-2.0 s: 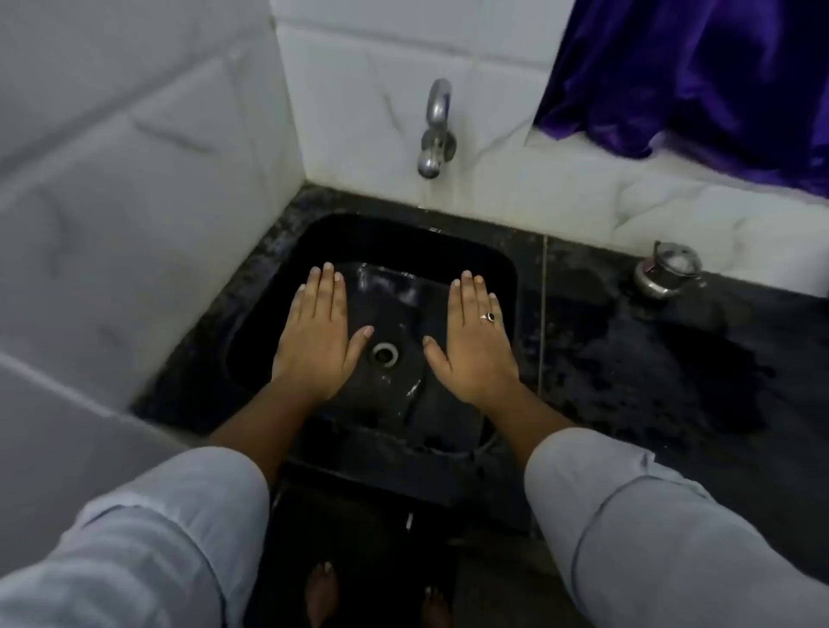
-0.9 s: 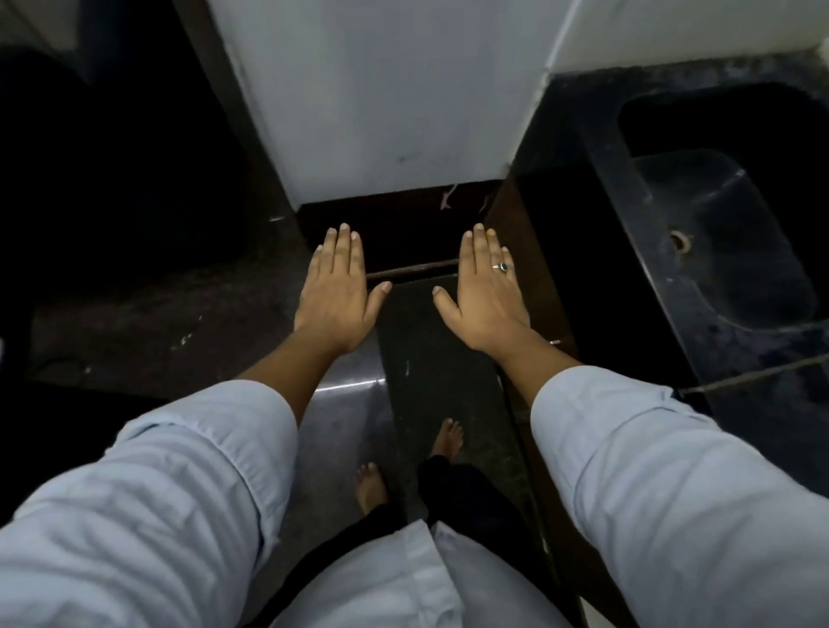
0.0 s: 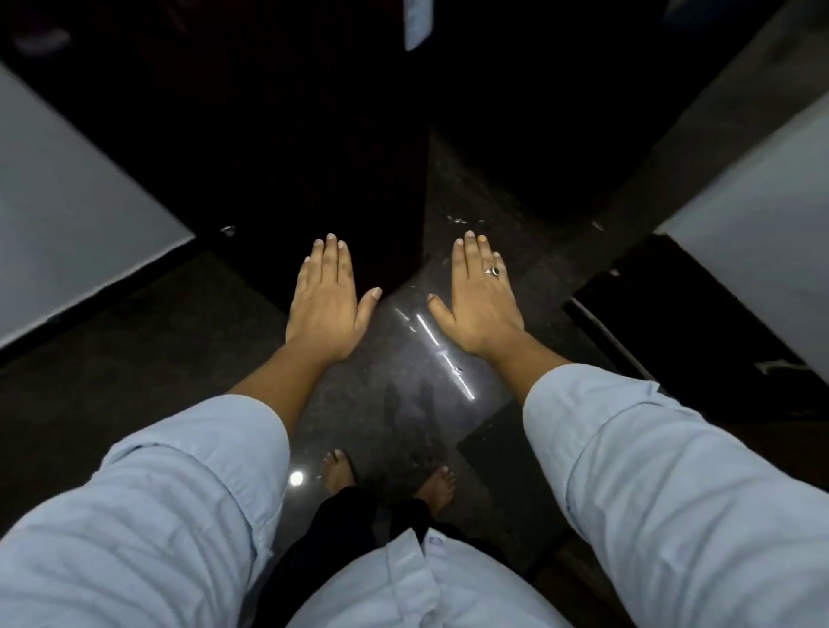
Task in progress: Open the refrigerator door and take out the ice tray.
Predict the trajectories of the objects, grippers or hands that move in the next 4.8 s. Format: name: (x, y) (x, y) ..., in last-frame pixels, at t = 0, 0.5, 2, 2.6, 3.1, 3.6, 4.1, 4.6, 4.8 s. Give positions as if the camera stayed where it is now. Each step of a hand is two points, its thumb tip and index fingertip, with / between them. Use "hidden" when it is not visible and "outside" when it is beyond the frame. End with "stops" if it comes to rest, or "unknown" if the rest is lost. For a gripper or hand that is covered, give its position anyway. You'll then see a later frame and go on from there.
maroon refrigerator door: (285, 110) (285, 110) (288, 69) (442, 161) (521, 165) (551, 154) (555, 152) outside outside
left hand: (373, 286)/(335, 244) (100, 279)/(22, 245) outside (454, 126)/outside (769, 115)/outside outside outside (419, 133)/(395, 68) (323, 106)/(292, 50)
right hand: (432, 292)/(464, 240) (189, 250)/(207, 173) (123, 76)/(139, 130) (527, 130)/(578, 13) outside outside outside (467, 144)/(475, 117) (377, 116)/(382, 91)

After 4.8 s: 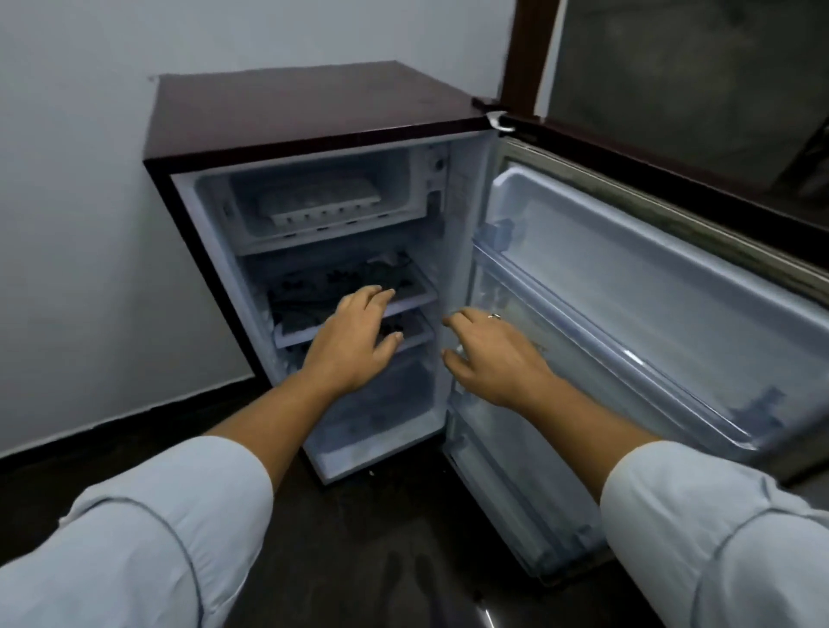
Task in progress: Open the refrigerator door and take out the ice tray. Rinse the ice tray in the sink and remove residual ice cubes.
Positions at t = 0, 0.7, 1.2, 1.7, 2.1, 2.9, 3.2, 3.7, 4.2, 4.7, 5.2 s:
white ice cube tray: (320, 202) (320, 202) (320, 202) (334, 203) (334, 212) (347, 280) (364, 332) (497, 475) outside outside hidden
left hand: (400, 331)/(387, 288) (343, 254)/(307, 214) (330, 223)/(275, 191) (293, 193)/(275, 193) (272, 220)/(284, 212) (277, 294)/(288, 278) (277, 339)/(290, 320) (407, 425)/(430, 425) (709, 604)/(745, 627) outside outside
right hand: (444, 347)/(452, 326) (372, 238)/(381, 225) (356, 209)/(374, 189) (381, 187)/(376, 200) (392, 210)/(389, 207) (417, 279)/(406, 269) (443, 329)/(435, 327) (606, 486)/(585, 491) outside unknown

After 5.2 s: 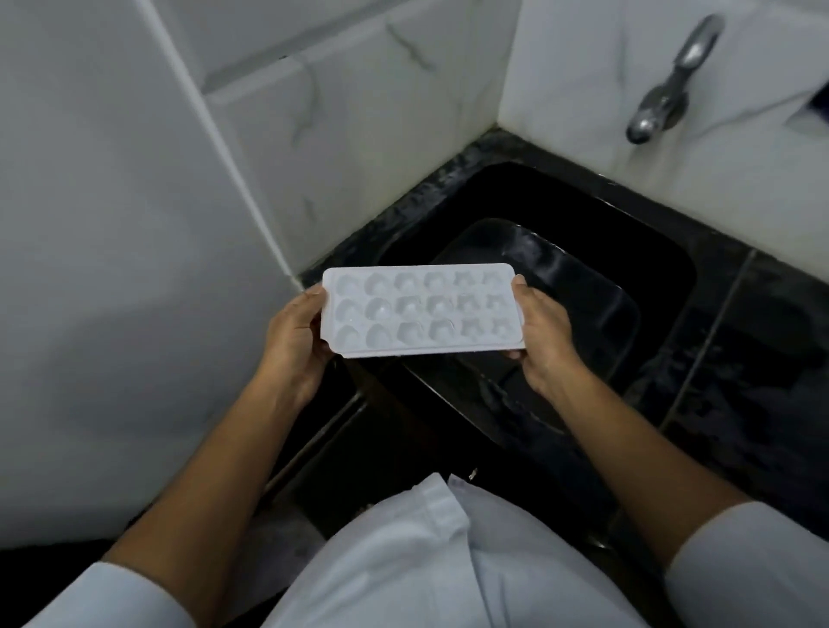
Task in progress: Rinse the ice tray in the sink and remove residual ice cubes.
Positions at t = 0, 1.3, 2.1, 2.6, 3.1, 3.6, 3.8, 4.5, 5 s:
white ice cube tray: (422, 309) (542, 261) (573, 206) (552, 220) (542, 212) (536, 204) (535, 203) (529, 205) (574, 208)
left hand: (326, 297)/(345, 293) (471, 227)/(480, 227) (512, 171)/(511, 183) (492, 178)/(500, 181) (502, 154)/(518, 177) (495, 151)/(511, 170) (495, 150)/(513, 172) (491, 156)/(511, 179) (527, 148)/(547, 173)
right hand: (515, 279)/(494, 303) (614, 296)/(613, 286) (647, 236)/(640, 253) (623, 255)/(623, 253) (621, 231)/(612, 233) (653, 120)/(640, 123) (646, 117)/(645, 122) (612, 217)/(596, 219) (653, 232)/(644, 225)

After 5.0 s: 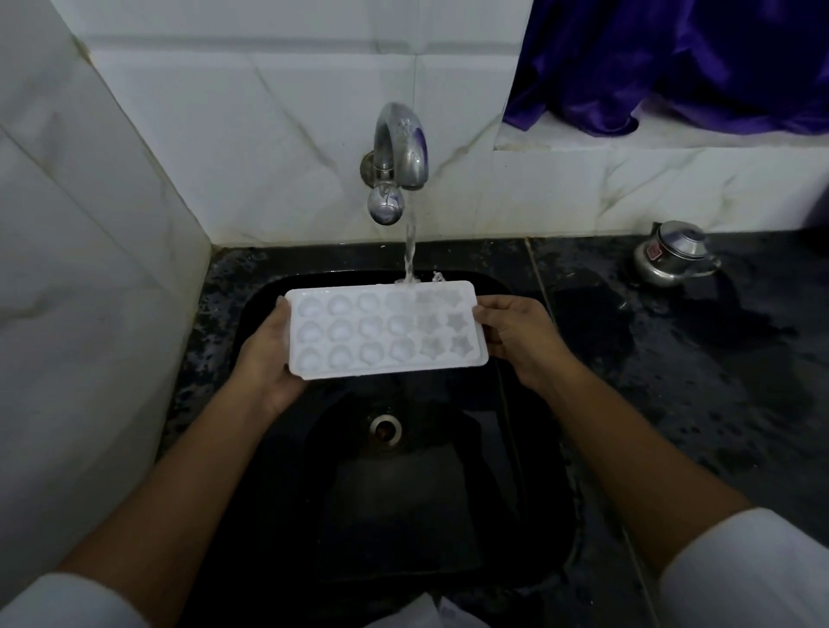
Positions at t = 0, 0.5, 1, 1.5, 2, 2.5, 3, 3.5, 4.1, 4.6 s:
white ice cube tray: (386, 329) (455, 314) (465, 305) (398, 304) (336, 304) (382, 292) (457, 292) (406, 325) (342, 353) (342, 361)
left hand: (284, 295)/(325, 300) (356, 284)/(393, 291) (370, 273)/(402, 283) (298, 276)/(339, 282) (232, 283)/(279, 286) (288, 270)/(329, 274) (369, 260)/(401, 270) (312, 298)/(344, 304) (243, 338)/(283, 338) (245, 343)/(282, 343)
right hand: (475, 311)/(461, 308) (541, 300)/(532, 297) (549, 294)/(540, 291) (483, 283)/(473, 281) (421, 280)/(413, 277) (462, 271)/(453, 269) (539, 279)/(528, 277) (490, 306)/(479, 305) (376, 192)/(380, 209) (418, 232)/(407, 252)

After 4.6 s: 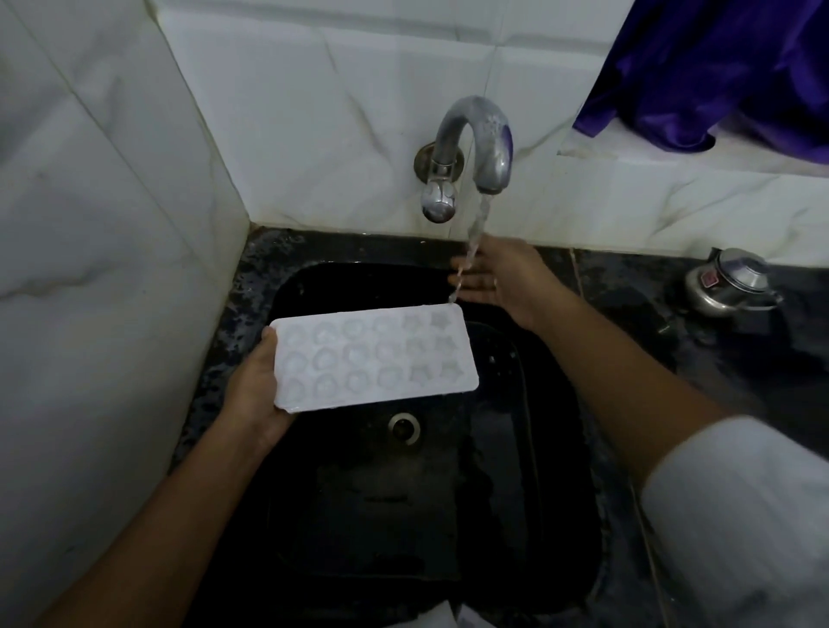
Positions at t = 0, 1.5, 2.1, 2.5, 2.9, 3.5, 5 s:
white ice cube tray: (374, 357) (408, 391) (403, 385) (397, 378) (404, 383) (406, 389) (415, 391)
left hand: (280, 329)/(316, 332) (303, 354)/(348, 355) (303, 354)/(347, 355) (298, 348)/(341, 346) (300, 351)/(346, 351) (304, 356)/(350, 356) (314, 353)/(358, 356)
right hand: (470, 233)/(456, 253) (458, 371)/(477, 374) (455, 376)/(472, 352) (454, 372)/(469, 347) (458, 376)/(471, 353) (458, 358)/(470, 366) (463, 347)/(478, 377)

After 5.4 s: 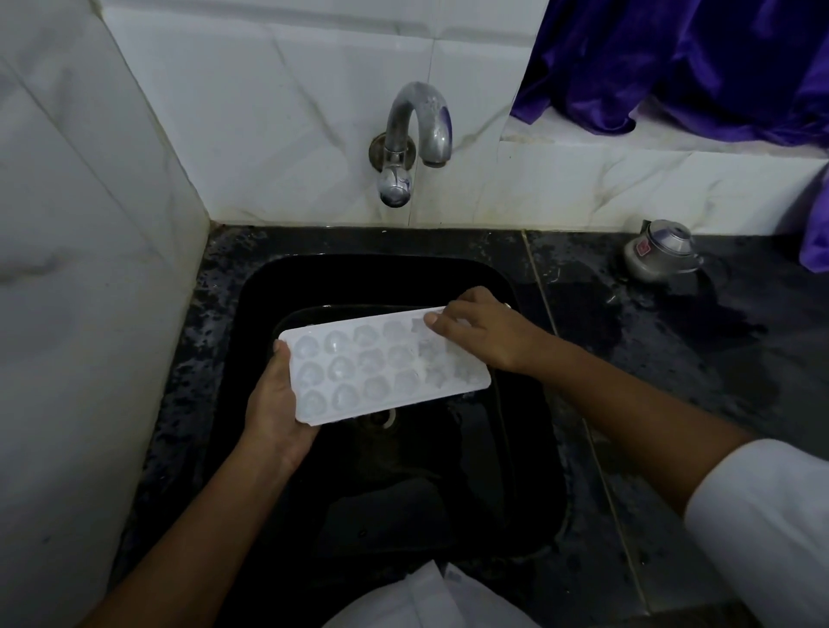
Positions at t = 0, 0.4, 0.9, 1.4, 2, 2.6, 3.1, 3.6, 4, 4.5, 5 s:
white ice cube tray: (385, 365) (376, 356) (384, 364) (380, 363) (388, 369) (401, 384) (412, 388) (400, 374) (402, 379) (402, 372) (408, 375)
left hand: (281, 339)/(327, 339) (277, 339)/(322, 337) (283, 344)/(331, 344) (275, 343)/(323, 344) (285, 355)/(333, 354) (302, 383)/(340, 373) (305, 394)/(354, 380) (304, 383)/(343, 378) (301, 387)/(345, 373) (301, 381)/(348, 370) (306, 384)/(356, 373)
right hand: (427, 319)/(436, 339) (425, 337)/(435, 313) (406, 340)/(415, 327) (407, 345)/(412, 326) (405, 359)/(419, 333) (438, 353)/(428, 349) (432, 347)/(438, 357) (422, 357)/(421, 340) (434, 364)/(424, 338) (411, 377)/(401, 347) (412, 374)/(408, 352)

